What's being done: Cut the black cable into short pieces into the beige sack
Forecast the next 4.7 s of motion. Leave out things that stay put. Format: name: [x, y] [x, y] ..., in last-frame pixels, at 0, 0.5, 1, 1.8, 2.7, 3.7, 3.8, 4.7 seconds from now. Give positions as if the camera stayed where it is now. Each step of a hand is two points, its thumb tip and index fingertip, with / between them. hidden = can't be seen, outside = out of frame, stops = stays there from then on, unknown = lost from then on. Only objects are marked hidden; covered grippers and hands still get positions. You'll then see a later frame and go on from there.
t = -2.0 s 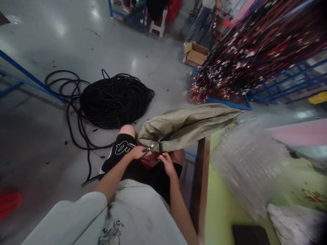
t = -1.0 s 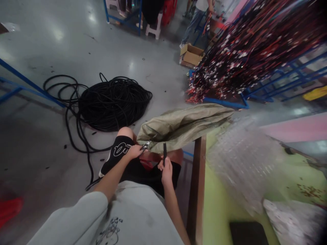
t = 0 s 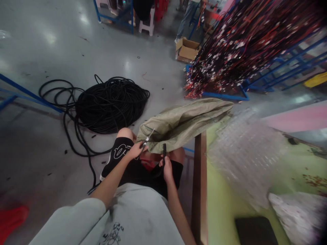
black-handled scissors: [147, 140] [151, 149] stops
long black cable: [165, 152] [162, 149] stops
left hand: [148, 146]/[145, 147] [150, 158]/[146, 154] [149, 159]/[146, 155] [149, 156]/[144, 157] [149, 155]/[143, 156] [149, 160]/[145, 156] [149, 160]/[144, 157] [149, 155]/[144, 156]
right hand: [166, 156]/[161, 157] [165, 151]/[160, 151] [160, 151]/[156, 153] [162, 152]/[161, 152] [160, 154]/[161, 152] [163, 153]/[159, 152] stops

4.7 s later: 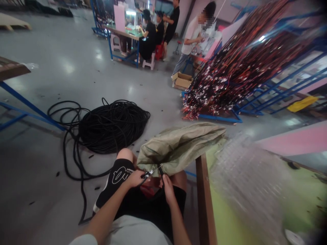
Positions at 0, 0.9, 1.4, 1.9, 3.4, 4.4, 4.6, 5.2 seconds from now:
black-handled scissors: [150, 173] [150, 173] [149, 172] [150, 172] [148, 177] [142, 167] [143, 167] [148, 163]
long black cable: [161, 173] [162, 172] [160, 177] [164, 172] [160, 176] [151, 167] [152, 180] [165, 163]
left hand: [149, 179]/[144, 180] [150, 179]/[145, 180] [150, 179]/[147, 177] [150, 180]/[145, 178] [147, 184]/[141, 184] [145, 172]/[144, 170] [145, 172]/[145, 168] [148, 166]/[143, 164]
right hand: [164, 175]/[160, 178] [164, 175]/[162, 181] [164, 176]/[157, 181] [165, 174]/[160, 176] [162, 175]/[158, 182] [156, 158]/[158, 155] [155, 164]/[157, 164] [165, 164]/[166, 158]

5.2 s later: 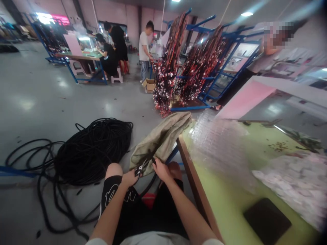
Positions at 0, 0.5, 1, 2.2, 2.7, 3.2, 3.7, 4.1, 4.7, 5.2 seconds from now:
black-handled scissors: [139, 170] [147, 168] [138, 176] [144, 174] [145, 174] [145, 174] [147, 176] [147, 176] [144, 175] [147, 177]
long black cable: [154, 163] [162, 163] [168, 166] [160, 172] [156, 171] [156, 173] [160, 169] [158, 172] [156, 173] [159, 172]
beige sack: [161, 142] [161, 144] [161, 152] [161, 152] [163, 148] stops
left hand: [140, 174]/[135, 174] [145, 175]/[141, 171] [138, 184]/[129, 184] [146, 182]/[141, 182] [146, 184]/[140, 185] [146, 181]/[141, 184] [148, 185]/[143, 183] [147, 184]/[141, 186] [145, 183]/[139, 186] [147, 188]/[141, 188]
right hand: [154, 164]/[153, 158] [163, 168]/[164, 167] [168, 172]/[169, 173] [159, 175]/[158, 169] [157, 176]/[156, 170] [158, 175]/[154, 178] [161, 173]/[159, 169] [158, 175]/[157, 170] [157, 174]/[156, 182] [161, 171]/[156, 175]

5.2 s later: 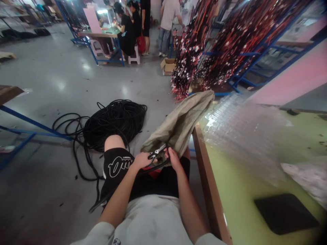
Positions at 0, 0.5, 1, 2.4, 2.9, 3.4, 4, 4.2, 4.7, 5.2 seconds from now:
black-handled scissors: [156, 152] [154, 153] [155, 154] [156, 153] [148, 80] [142, 28] [135, 122] [142, 144] [150, 146] [153, 152]
long black cable: [168, 149] [166, 150] [167, 152] [168, 152] [142, 129] [153, 85] [182, 120] [176, 136] [160, 138] [163, 148]
left hand: [156, 160]/[150, 160] [153, 163]/[148, 161] [154, 162]/[149, 159] [155, 161]/[149, 160] [151, 85]/[160, 102] [115, 11]/[160, 41] [135, 127]/[145, 134] [145, 149]/[150, 152] [152, 154]/[151, 157] [153, 159]/[150, 160]
right hand: [170, 147]/[165, 151] [166, 148]/[162, 151] [168, 148]/[164, 152] [170, 147]/[166, 155] [115, 183]/[116, 183] [99, 187]/[99, 188] [191, 174]/[186, 177] unknown

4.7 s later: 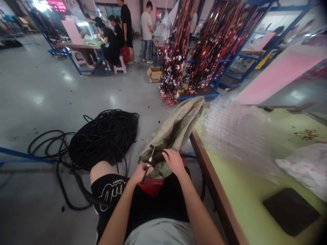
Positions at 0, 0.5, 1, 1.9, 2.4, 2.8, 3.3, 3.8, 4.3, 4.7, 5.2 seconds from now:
black-handled scissors: [150, 161] [153, 166] [154, 165] [157, 163] [158, 164] [158, 165] [157, 163] [157, 164] [159, 167] stops
long black cable: [160, 150] [164, 160] [166, 160] [167, 159] stops
left hand: [153, 170]/[152, 172] [155, 175]/[152, 175] [156, 174]/[153, 173] [158, 172]/[154, 176] [158, 172]/[155, 178] [159, 173]/[155, 178] [159, 171]/[154, 177] [158, 173]/[155, 175] [159, 175]/[155, 177] stops
right hand: [164, 154]/[162, 152] [166, 164]/[164, 159] [167, 163]/[165, 161] [168, 160]/[167, 160] [169, 160]/[168, 161] [167, 160]/[169, 161] [169, 160]/[167, 160] [169, 160]/[169, 158] [169, 161]/[168, 157] stops

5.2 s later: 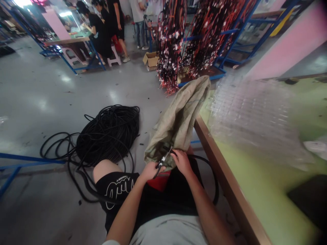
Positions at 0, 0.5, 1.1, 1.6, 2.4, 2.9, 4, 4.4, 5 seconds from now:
right hand: [172, 153]/[170, 151] [171, 153]/[170, 152] [178, 151]/[176, 149] [180, 151]/[177, 148] [174, 152]/[173, 149] [173, 153]/[173, 152] [174, 152]/[172, 153] [172, 153]/[173, 152] [174, 155]/[173, 151]

